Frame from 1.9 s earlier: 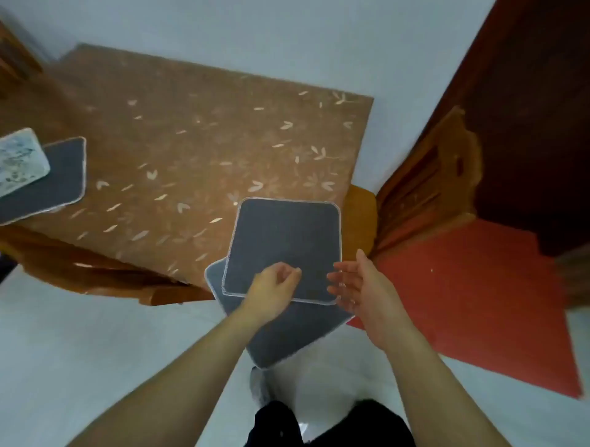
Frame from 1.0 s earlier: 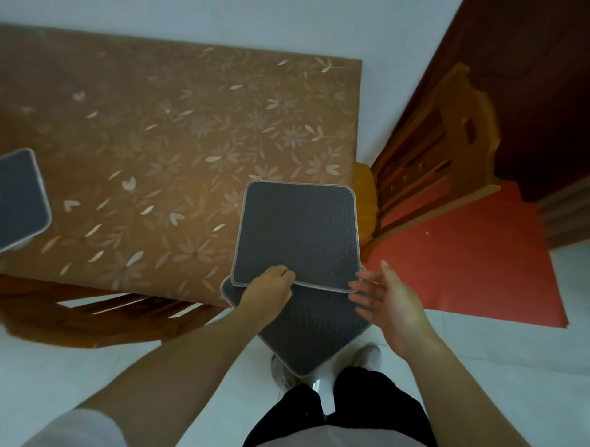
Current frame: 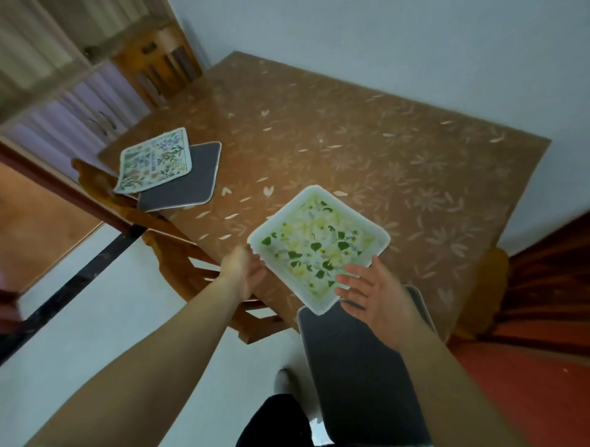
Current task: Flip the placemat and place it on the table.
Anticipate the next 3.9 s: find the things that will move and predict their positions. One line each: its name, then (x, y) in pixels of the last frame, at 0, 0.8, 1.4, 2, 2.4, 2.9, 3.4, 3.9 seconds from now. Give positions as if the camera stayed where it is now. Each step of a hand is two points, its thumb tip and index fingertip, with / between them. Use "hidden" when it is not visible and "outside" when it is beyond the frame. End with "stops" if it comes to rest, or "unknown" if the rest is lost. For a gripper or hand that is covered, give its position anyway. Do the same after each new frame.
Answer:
green leaf-patterned placemat: (318, 247) (303, 236) (277, 228) stops
white placemat with floral corners and script lettering: (372, 369) (372, 369) (372, 369) (372, 369) (372, 369) (372, 369) (381, 344) (464, 149)
left hand: (251, 247)/(256, 248) (269, 190)/(271, 212) (238, 189)/(241, 209) (268, 213)/(264, 229) (316, 277)/(312, 298) (323, 283)/(320, 311) (356, 235)/(361, 271) (420, 59)/(438, 107)
right hand: (372, 258)/(344, 268) (358, 261)/(341, 267) (322, 243)/(305, 248) (334, 264)/(315, 265) (392, 344)/(368, 330) (403, 339)/(377, 334) (407, 269)/(396, 272) (523, 121)/(486, 125)

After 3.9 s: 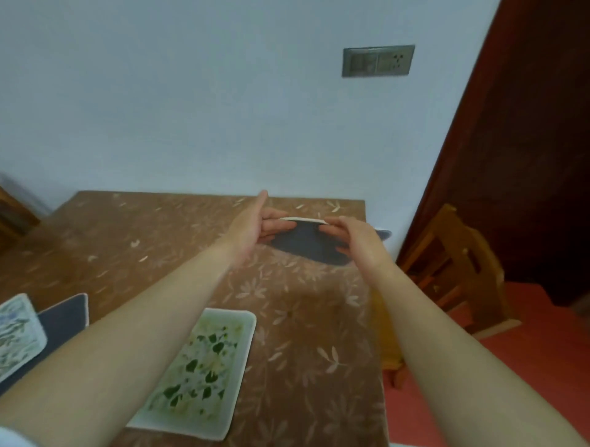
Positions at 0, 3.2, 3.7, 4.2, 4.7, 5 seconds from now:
white placemat with floral corners and script lettering: (318, 241) (304, 259) (306, 274) (305, 274) (306, 273) (305, 261)
left hand: (262, 193)/(289, 217) (254, 229)/(262, 251) (260, 246)/(272, 271) (263, 250)/(274, 267) (260, 244)/(269, 261) (255, 247)/(265, 266)
right hand: (341, 216)/(323, 221) (354, 246)/(347, 254) (358, 253)/(346, 265) (357, 257)/(345, 270) (355, 259)/(346, 269) (347, 260)/(343, 267)

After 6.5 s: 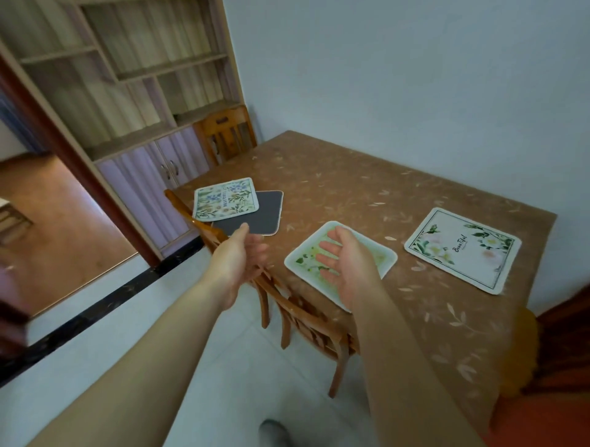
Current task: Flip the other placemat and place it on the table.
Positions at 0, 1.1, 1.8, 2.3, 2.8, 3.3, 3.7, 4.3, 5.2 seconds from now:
blue wildflower BEAUTIFUL placemat: (225, 199) (225, 199) (225, 199) (225, 199) (225, 199) (225, 199) (223, 197) (246, 174) (251, 150)
left hand: (245, 224)/(264, 239) (155, 142)/(166, 151) (185, 131)/(190, 142) (222, 129)/(222, 140) (250, 163)/(244, 171) (257, 176)/(251, 182) (251, 180)/(249, 181) (258, 157)/(259, 158) (262, 132)/(259, 140)
right hand: (333, 229)/(323, 234) (212, 150)/(208, 156) (226, 152)/(225, 157) (243, 150)/(242, 152) (229, 196)/(231, 197) (210, 211)/(212, 222) (212, 212)/(215, 214) (234, 186)/(236, 189) (235, 170)/(233, 172)

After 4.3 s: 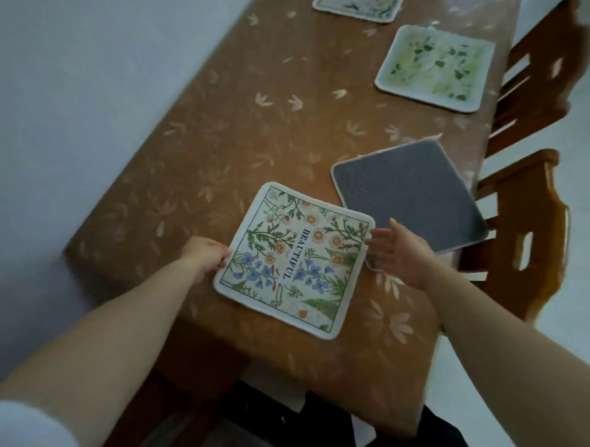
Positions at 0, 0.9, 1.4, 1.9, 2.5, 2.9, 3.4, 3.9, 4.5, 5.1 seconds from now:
blue wildflower BEAUTIFUL placemat: (296, 256) (235, 255) (235, 253) (206, 234) (199, 231) (197, 233) (197, 233) (206, 236) (210, 232) (210, 232)
left hand: (230, 254)/(227, 254) (152, 251)/(168, 266) (185, 189)/(195, 211) (141, 192)/(160, 215) (134, 189)/(153, 210) (141, 191)/(157, 213) (141, 191)/(157, 215) (146, 195)/(163, 216) (152, 186)/(168, 210) (328, 193)/(333, 215)
right hand: (387, 223)/(368, 238) (309, 272)/(295, 291) (305, 270)/(288, 284) (261, 229)/(255, 240) (244, 237)/(235, 247) (243, 237)/(232, 248) (248, 238)/(235, 248) (259, 240)/(247, 255) (268, 239)/(261, 253) (413, 250)/(391, 253)

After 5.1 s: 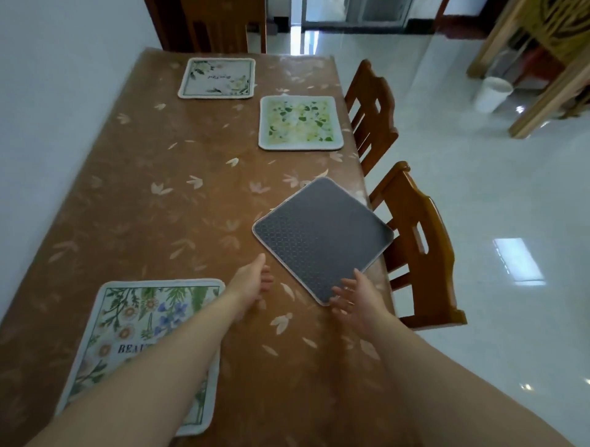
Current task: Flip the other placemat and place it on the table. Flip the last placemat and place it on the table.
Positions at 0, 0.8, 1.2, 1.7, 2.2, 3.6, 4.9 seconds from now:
pink and yellow floral placemat: (324, 235) (324, 235) (324, 235) (319, 222) (319, 225) (301, 254) (314, 245)
left hand: (262, 254)/(273, 271) (333, 297)/(325, 275) (319, 288)/(323, 277) (309, 294)/(307, 275) (303, 301)/(318, 274) (232, 245)/(251, 268) (246, 248)/(261, 266)
right hand: (352, 273)/(336, 283) (384, 253)/(365, 265) (400, 256)/(378, 264) (410, 285)/(380, 286) (417, 276)/(382, 276) (387, 248)/(357, 253) (379, 250)/(366, 262)

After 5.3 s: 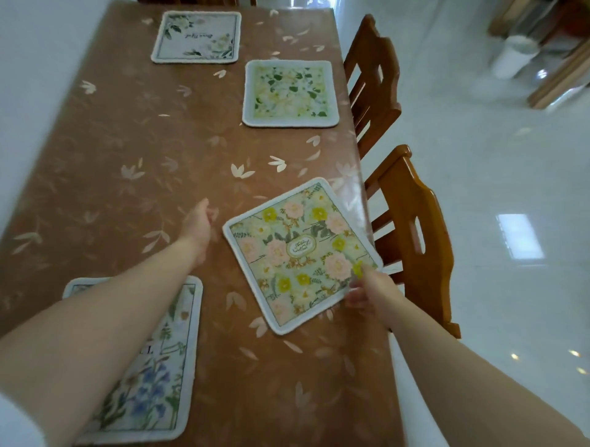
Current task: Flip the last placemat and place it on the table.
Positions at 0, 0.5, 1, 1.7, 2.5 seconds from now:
left hand: (207, 199)/(221, 214) (225, 245)/(243, 266) (224, 229)/(238, 250) (227, 230)/(241, 255) (225, 236)/(241, 258)
right hand: (359, 266)/(345, 290) (364, 214)/(357, 230) (374, 233)/(363, 253) (369, 235)/(355, 252) (371, 238)/(357, 253)

